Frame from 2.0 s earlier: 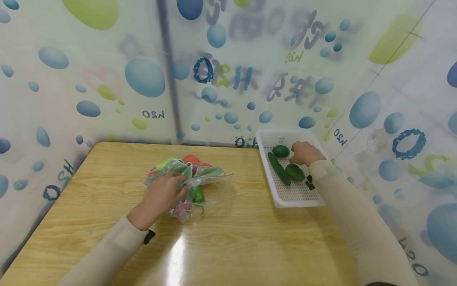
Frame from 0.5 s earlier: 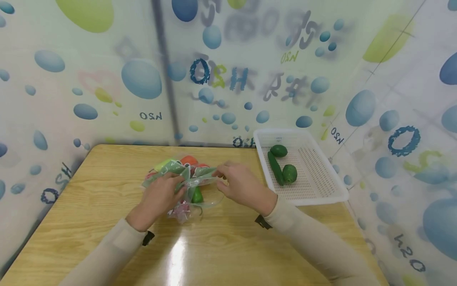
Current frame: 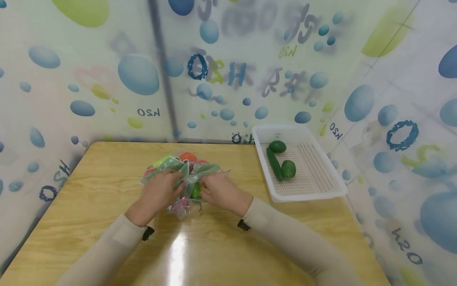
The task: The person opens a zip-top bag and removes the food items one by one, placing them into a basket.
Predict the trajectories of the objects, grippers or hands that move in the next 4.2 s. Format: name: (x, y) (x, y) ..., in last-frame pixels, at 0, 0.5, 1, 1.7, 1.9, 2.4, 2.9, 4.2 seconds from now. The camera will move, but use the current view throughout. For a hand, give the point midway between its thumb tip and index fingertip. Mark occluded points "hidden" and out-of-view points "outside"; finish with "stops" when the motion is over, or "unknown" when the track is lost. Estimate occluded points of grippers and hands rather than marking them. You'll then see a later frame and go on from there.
long light green pepper: (195, 190) (195, 190) (193, 189) (193, 188) (194, 188) (194, 187) (195, 186) (205, 185)
right hand: (197, 192) (192, 194) (190, 193) (193, 189) (195, 191) (193, 190) (194, 190) (213, 183)

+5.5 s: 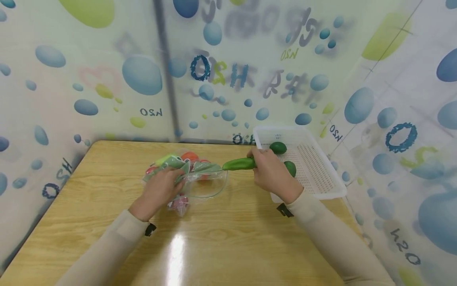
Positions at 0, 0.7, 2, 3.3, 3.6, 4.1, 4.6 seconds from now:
long light green pepper: (240, 164) (269, 145) (269, 160) stops
right hand: (249, 162) (274, 152) (268, 157) (225, 168) (207, 184) (195, 191) (191, 183)

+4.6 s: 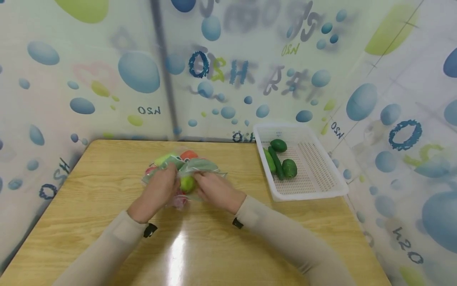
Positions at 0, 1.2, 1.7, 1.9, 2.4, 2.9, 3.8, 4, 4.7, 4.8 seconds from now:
yellow-green pear: (187, 184) (190, 190) (191, 192) (191, 193) (193, 191) (195, 189) (216, 184) (221, 181) (250, 161) (257, 156)
right hand: (191, 183) (182, 187) (182, 195) (181, 196) (182, 194) (184, 192) (204, 184) (209, 181) (240, 159) (247, 155)

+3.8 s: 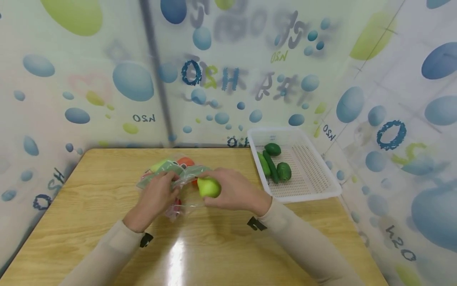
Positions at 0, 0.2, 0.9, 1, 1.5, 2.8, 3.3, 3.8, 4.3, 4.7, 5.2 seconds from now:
yellow-green pear: (209, 188) (213, 184) (242, 164) (249, 159) (269, 148) (292, 162) stops
right hand: (198, 188) (203, 185) (234, 163) (241, 159) (262, 150) (281, 154) (271, 151) (243, 160) (196, 185) (192, 191) (192, 178)

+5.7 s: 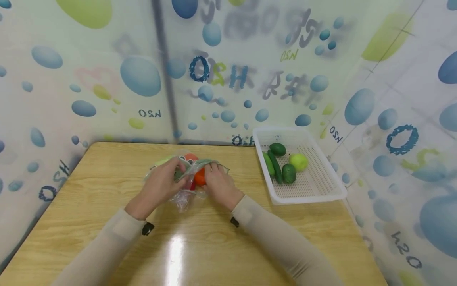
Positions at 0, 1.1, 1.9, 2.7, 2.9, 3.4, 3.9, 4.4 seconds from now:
orange-red tomato: (201, 177) (200, 185) (218, 171) (278, 159) (290, 162) (304, 174) (305, 178) (305, 181)
left hand: (181, 175) (180, 185) stops
right hand: (200, 176) (194, 185) (210, 172) (271, 160) (283, 163) (299, 173) (301, 179) (298, 172)

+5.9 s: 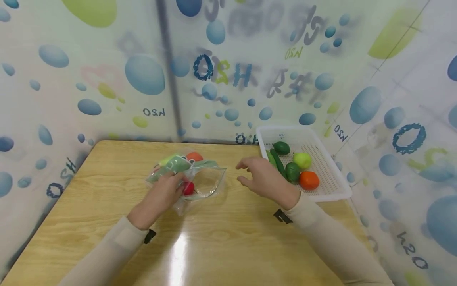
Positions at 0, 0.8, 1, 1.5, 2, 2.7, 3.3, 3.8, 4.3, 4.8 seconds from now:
small round red fruit: (189, 188) (189, 188) (191, 190) (194, 192) (196, 192) (199, 190) (203, 186) (213, 181) (234, 172) (268, 163)
right hand: (233, 174) (192, 190) (190, 192) (189, 194) (191, 192) (194, 192) (195, 186) (206, 182) (227, 173) (262, 163)

